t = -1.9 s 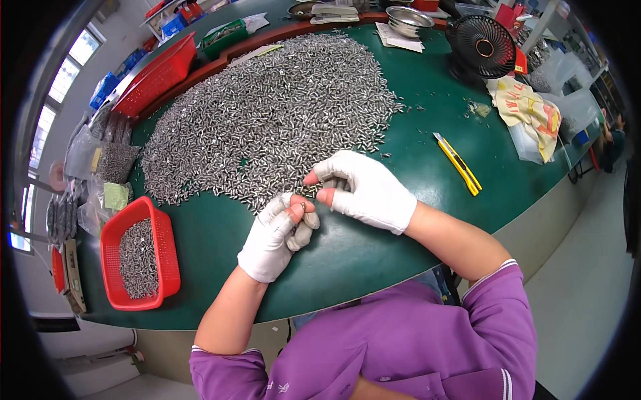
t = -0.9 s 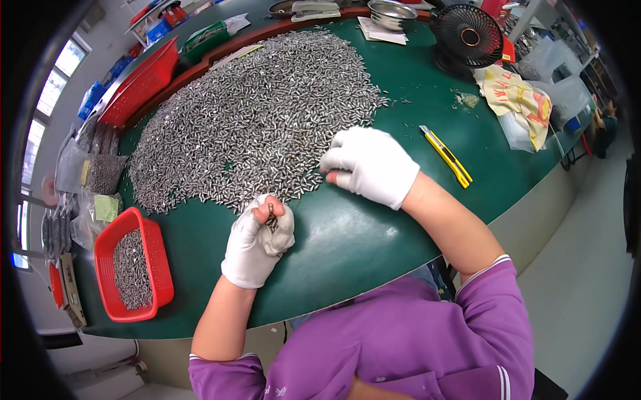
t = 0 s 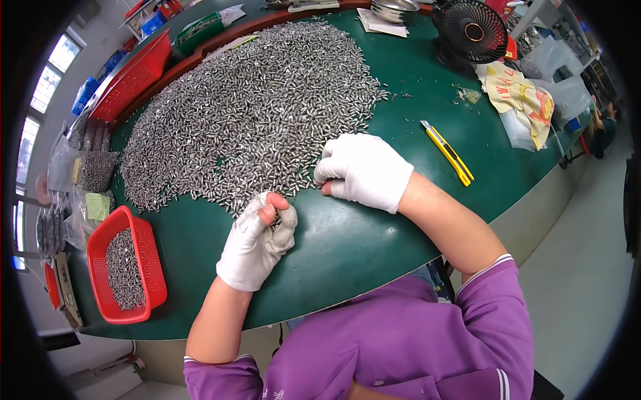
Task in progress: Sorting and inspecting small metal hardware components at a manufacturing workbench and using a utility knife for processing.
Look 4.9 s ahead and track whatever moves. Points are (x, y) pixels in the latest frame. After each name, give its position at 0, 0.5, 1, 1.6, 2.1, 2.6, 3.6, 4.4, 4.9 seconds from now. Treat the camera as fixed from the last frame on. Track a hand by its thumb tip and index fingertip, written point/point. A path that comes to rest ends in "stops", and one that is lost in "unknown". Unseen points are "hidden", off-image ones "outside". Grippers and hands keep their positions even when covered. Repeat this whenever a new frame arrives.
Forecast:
yellow utility knife: (448, 154) (448, 154) (448, 154) (448, 154) (448, 154) (448, 154) (448, 154) (452, 151) (366, 243)
handful of small metal pins: (275, 221) (281, 225) (287, 229) (284, 233) (283, 230) (281, 227) hidden hidden hidden
small metal pin: hidden hidden hidden hidden hidden (309, 185) (292, 208) (310, 218) (312, 221)
left hand: (265, 206)/(280, 205) (296, 220)/(303, 223) (283, 211)/(296, 220) (285, 210)/(294, 212) (294, 217)/(300, 220) (276, 208)/(286, 212) (287, 210)/(289, 215) (309, 224)/(304, 221) (310, 227)/(304, 221)
right hand: (324, 189)/(327, 180) (307, 222)/(309, 205) (319, 167)/(321, 162) (324, 189)/(328, 181) (307, 209)/(307, 195) (316, 186)/(320, 178) (303, 206)/(301, 194) (450, 156)/(455, 150) (367, 254)/(355, 220)

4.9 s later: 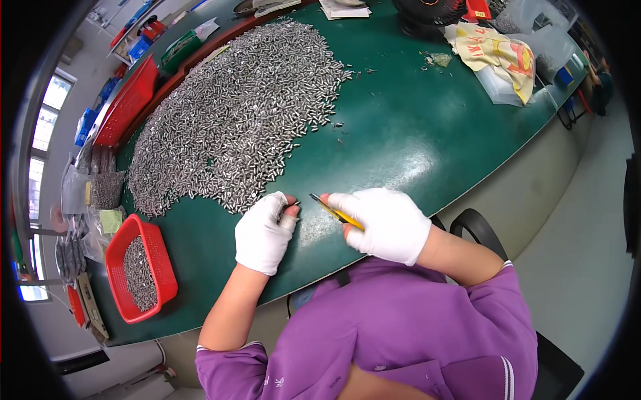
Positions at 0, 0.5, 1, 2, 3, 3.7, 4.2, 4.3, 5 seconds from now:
yellow utility knife: (342, 215) (331, 222) (331, 222) (395, 133) (423, 124) stops
left hand: (295, 209)/(290, 204) (294, 208)/(289, 206) (294, 210)/(287, 209) (269, 193)/(269, 191) (246, 187)/(254, 194) (251, 190)/(256, 197) (248, 193)/(257, 199) stops
right hand: (348, 227)/(333, 195) (337, 231)/(319, 203) (338, 232)/(317, 203) (398, 140)/(387, 118) (314, 180)/(295, 175) (321, 115)/(322, 110) (307, 141)/(296, 139) (306, 150)/(297, 147) (313, 160)/(306, 158)

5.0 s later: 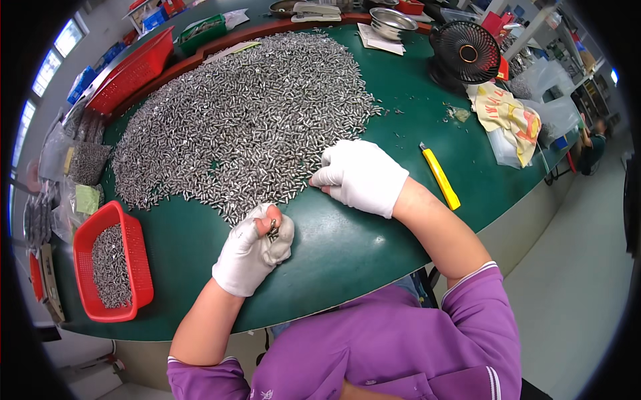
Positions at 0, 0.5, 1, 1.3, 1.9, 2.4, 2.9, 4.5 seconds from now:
left hand: (263, 214)/(273, 225) (267, 217)/(274, 223) (271, 227)/(278, 223) (285, 222)/(294, 220) (274, 215)/(286, 225) (273, 217)/(286, 220) (274, 218)/(287, 223) (278, 213)/(288, 222)
right hand: (328, 189)/(320, 184) (352, 155)/(353, 151) (329, 175)/(328, 170) (299, 221)/(297, 209) (324, 164)/(323, 159) (322, 178)/(321, 175) (335, 158)/(333, 154) (294, 217)/(291, 205)

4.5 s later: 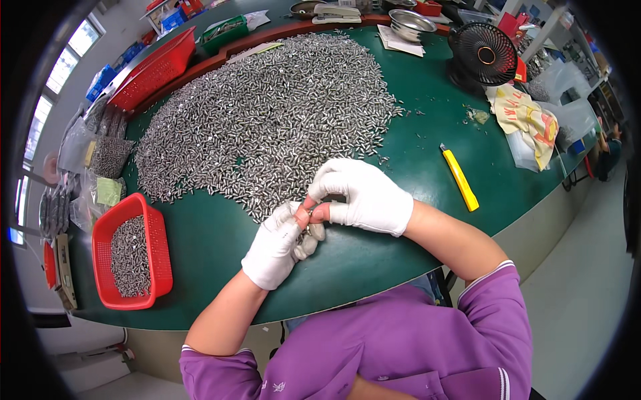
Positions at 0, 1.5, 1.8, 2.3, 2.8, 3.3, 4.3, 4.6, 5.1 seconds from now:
right hand: (317, 213)/(314, 201) (327, 184)/(326, 178) (333, 180)/(327, 174) (339, 183)/(333, 179) (340, 180)/(341, 176) (333, 195)/(332, 186) (325, 194)/(326, 187) (317, 207)/(311, 196) (315, 211)/(315, 200)

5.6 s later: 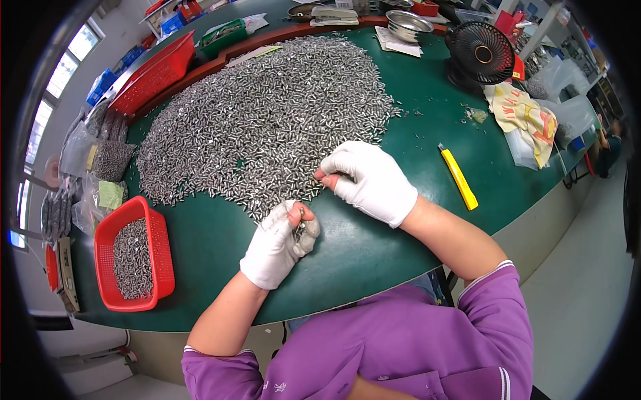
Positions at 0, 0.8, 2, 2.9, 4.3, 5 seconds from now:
left hand: (297, 207)/(306, 216) (293, 209)/(300, 211) (296, 210)/(306, 211) (291, 206)/(302, 214) (300, 212)/(308, 220) (281, 202)/(300, 209)
right hand: (325, 182)/(326, 176) (323, 194)/(324, 185) (332, 183)/(332, 177) (335, 183)/(332, 181) (327, 186)/(324, 179) (346, 184)/(339, 182)

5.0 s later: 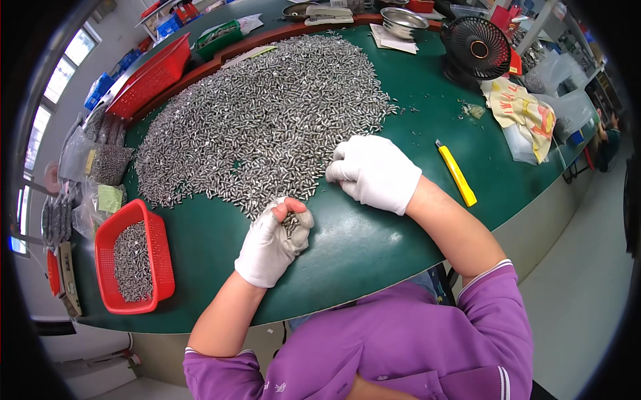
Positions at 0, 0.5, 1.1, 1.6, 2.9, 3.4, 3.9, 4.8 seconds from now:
left hand: (278, 202)/(297, 209) (280, 202)/(297, 207) (281, 203)/(298, 208) (300, 213)/(308, 214) (303, 215)/(306, 211) (288, 204)/(303, 211) stops
right hand: (343, 182)/(335, 181) (343, 173)/(342, 171) (332, 194)/(328, 192) (318, 212)/(314, 202) (311, 215)/(308, 203) (325, 181)/(322, 176) (318, 197)/(317, 189) (319, 195)/(316, 190)

